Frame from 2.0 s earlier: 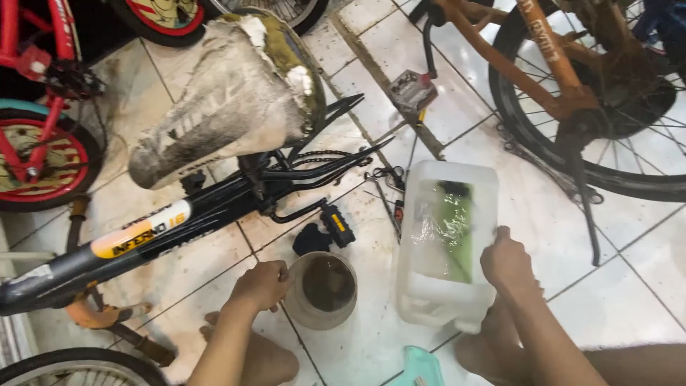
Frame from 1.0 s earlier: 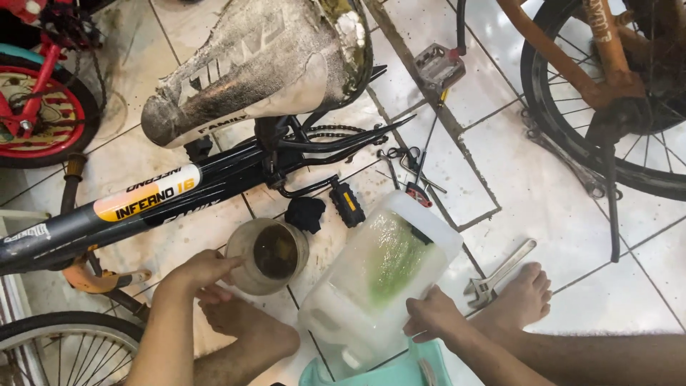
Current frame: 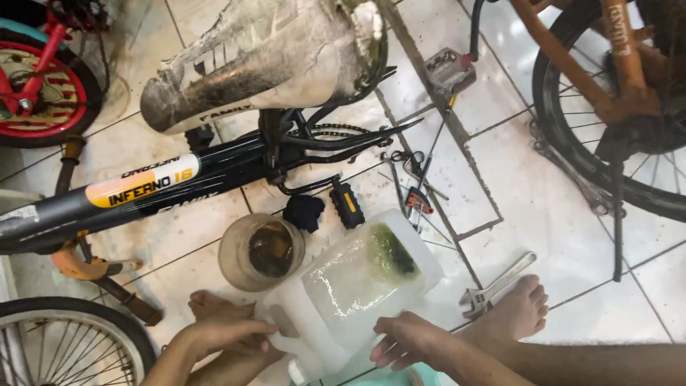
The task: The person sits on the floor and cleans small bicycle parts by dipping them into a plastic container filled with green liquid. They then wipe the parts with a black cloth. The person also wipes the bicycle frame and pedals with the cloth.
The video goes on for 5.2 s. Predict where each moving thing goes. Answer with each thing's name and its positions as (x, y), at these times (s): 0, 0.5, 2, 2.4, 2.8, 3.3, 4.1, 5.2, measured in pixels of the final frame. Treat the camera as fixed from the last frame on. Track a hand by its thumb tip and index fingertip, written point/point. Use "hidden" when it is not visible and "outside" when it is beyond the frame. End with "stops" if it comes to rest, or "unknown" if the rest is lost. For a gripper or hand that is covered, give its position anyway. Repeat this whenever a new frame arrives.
translucent cut-open plastic jerrycan: (348, 295) (333, 302) (340, 293) (338, 298) (347, 294) (349, 301) stops
left hand: (270, 325)/(267, 325) (207, 289)/(205, 291) (272, 320)/(269, 312) (260, 317)/(231, 305) (297, 323)/(275, 333) (444, 291)/(447, 279) (438, 253)/(437, 255) (439, 262)/(439, 262)
right hand: (380, 327)/(374, 344) (442, 238)/(444, 239) (440, 229)/(439, 228) (441, 233)/(443, 229) (450, 244)/(445, 236) (452, 245)/(449, 249) (458, 263)/(458, 262) (458, 272)/(457, 268)

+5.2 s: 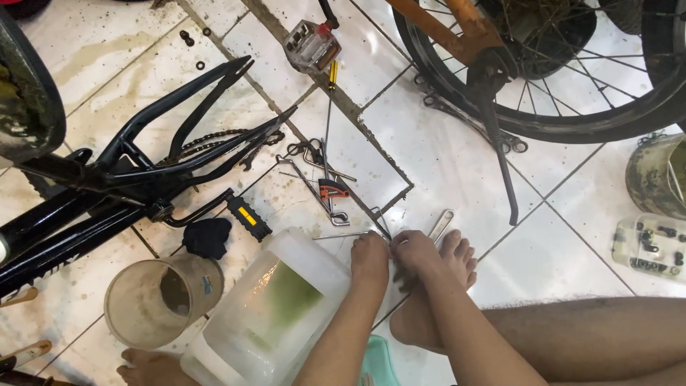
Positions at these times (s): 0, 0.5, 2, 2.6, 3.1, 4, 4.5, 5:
small thin hex key: hidden (377, 194) (262, 293) (260, 287) (234, 278) (251, 328) (256, 284) (257, 281)
left hand: (372, 245)/(372, 245) (376, 226)/(371, 223) (251, 289)/(251, 278) (248, 283)/(253, 275) (241, 288)/(244, 279) (254, 312)/(263, 305) (251, 308)/(255, 297) (247, 303)/(245, 290)
right hand: (393, 249)/(394, 245) (381, 224)/(383, 215) (275, 317)/(273, 315) (392, 342)/(401, 315) (256, 310)/(254, 283) (252, 296)/(244, 294) (262, 270)/(264, 262) (264, 272)/(262, 257)

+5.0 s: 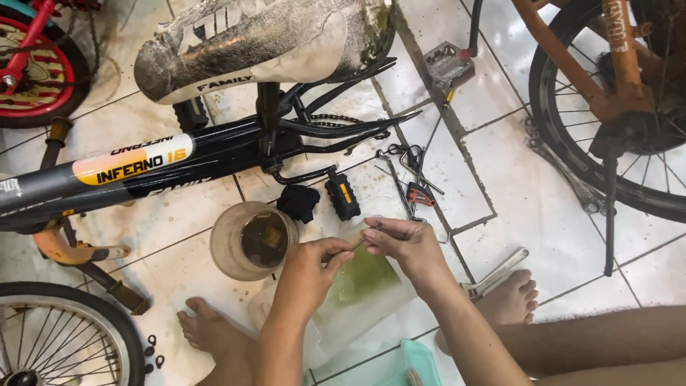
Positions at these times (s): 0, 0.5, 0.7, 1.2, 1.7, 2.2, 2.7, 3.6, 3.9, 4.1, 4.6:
translucent cut-open plastic jerrycan: (341, 298) (341, 298) (341, 298) (341, 298) (341, 298) (341, 298) (337, 298) (325, 308) (323, 309) (324, 307) (327, 305)
small thin hex key: (359, 242) (358, 242) (356, 245) (353, 248) (364, 240) (368, 242) (372, 246) (364, 246) (367, 246) (369, 246) (372, 247)
left hand: (348, 257)/(346, 247) (346, 260)/(346, 253) (341, 262)/(343, 255) (341, 261)/(341, 256) (264, 313)/(243, 313) (277, 331)/(266, 301) (269, 329)/(258, 336) (291, 358)/(298, 367) (294, 358)/(297, 374) (294, 362)/(301, 365) (295, 361)/(300, 352)
right hand: (370, 236)/(365, 224) (369, 231)/(364, 224) (366, 235)/(363, 226) (368, 235)/(362, 228) (379, 230)/(376, 227) (382, 233)/(379, 230) (395, 223)/(392, 219) (377, 248)/(379, 244) (378, 248)/(382, 245) stops

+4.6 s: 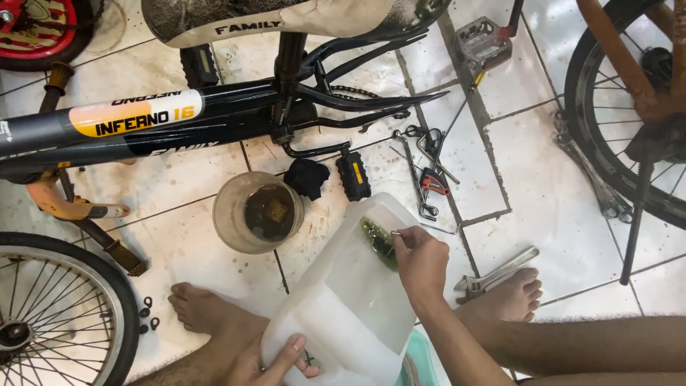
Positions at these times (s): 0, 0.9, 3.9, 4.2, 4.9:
translucent cut-open plastic jerrycan: (343, 298) (340, 300) hidden hidden (336, 279)
small thin hex key: (387, 238) (387, 243) (406, 193) stops
right hand: (397, 239)/(399, 239) (396, 238)/(398, 234) (436, 188)/(433, 189) (440, 195)/(437, 195) (440, 193)/(443, 196)

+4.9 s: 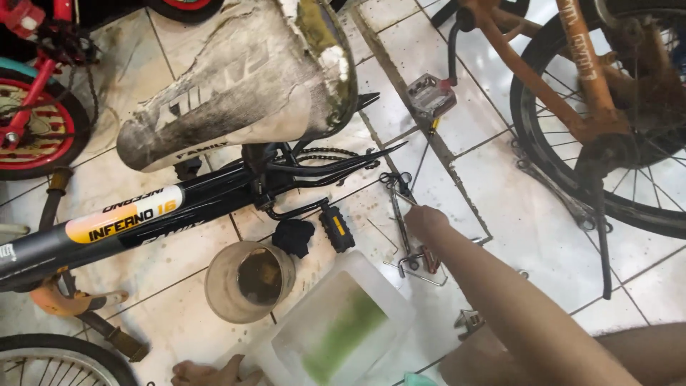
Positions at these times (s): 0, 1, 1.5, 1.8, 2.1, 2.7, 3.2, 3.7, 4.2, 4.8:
longer steel hex key: (405, 198) (337, 284) (330, 273) (326, 264) (347, 279) (339, 276) (341, 282) (345, 287) (335, 295) (340, 295)
left hand: (257, 368)/(234, 359) (318, 319)/(307, 299) (332, 282)/(338, 265) (325, 286)/(338, 284) (348, 291)/(356, 296) (338, 291)/(350, 296) (339, 284)/(351, 294) (304, 311)/(309, 299) (325, 313)/(330, 299) (334, 317)/(335, 310)
right hand: (417, 227)/(421, 229) (368, 280)/(369, 273) (343, 276)/(337, 269) (334, 264)/(339, 231) (334, 266)/(341, 244) (342, 275)/(331, 271) (344, 271)/(329, 260) (350, 266)/(347, 259) (341, 281)/(336, 265) (338, 289)/(333, 279)

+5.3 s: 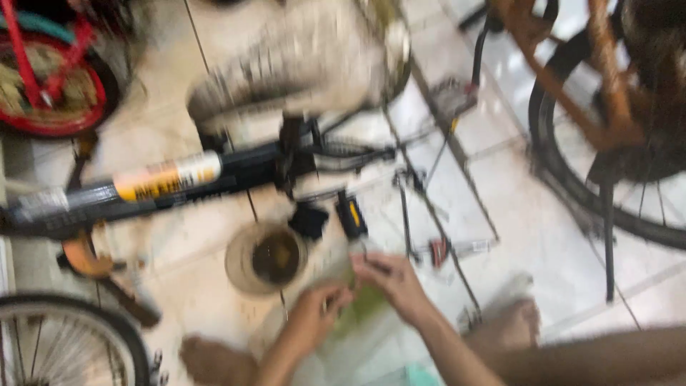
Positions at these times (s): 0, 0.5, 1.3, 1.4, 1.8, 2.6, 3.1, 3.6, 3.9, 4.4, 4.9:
longer steel hex key: (358, 279) (359, 280) (351, 272) (360, 281) (364, 286) (384, 267) (382, 254) (379, 256) (388, 253) (389, 251) (381, 256)
left hand: (346, 302)/(351, 295) (350, 299)/(354, 291) (274, 337)/(251, 361) (261, 355)/(226, 378) (296, 352)/(259, 337) (303, 343)/(306, 354) (308, 353)/(311, 364) (312, 360)/(313, 357) stops
right hand: (360, 274)/(353, 262) (365, 270)/(356, 255) (373, 255)/(365, 243) (372, 256)/(367, 243) (369, 260)/(362, 253) (394, 264)/(389, 252) (384, 259)/(379, 247) (383, 258)/(378, 248) (388, 254)/(383, 247) (387, 250)/(383, 246) (385, 249)/(381, 245)

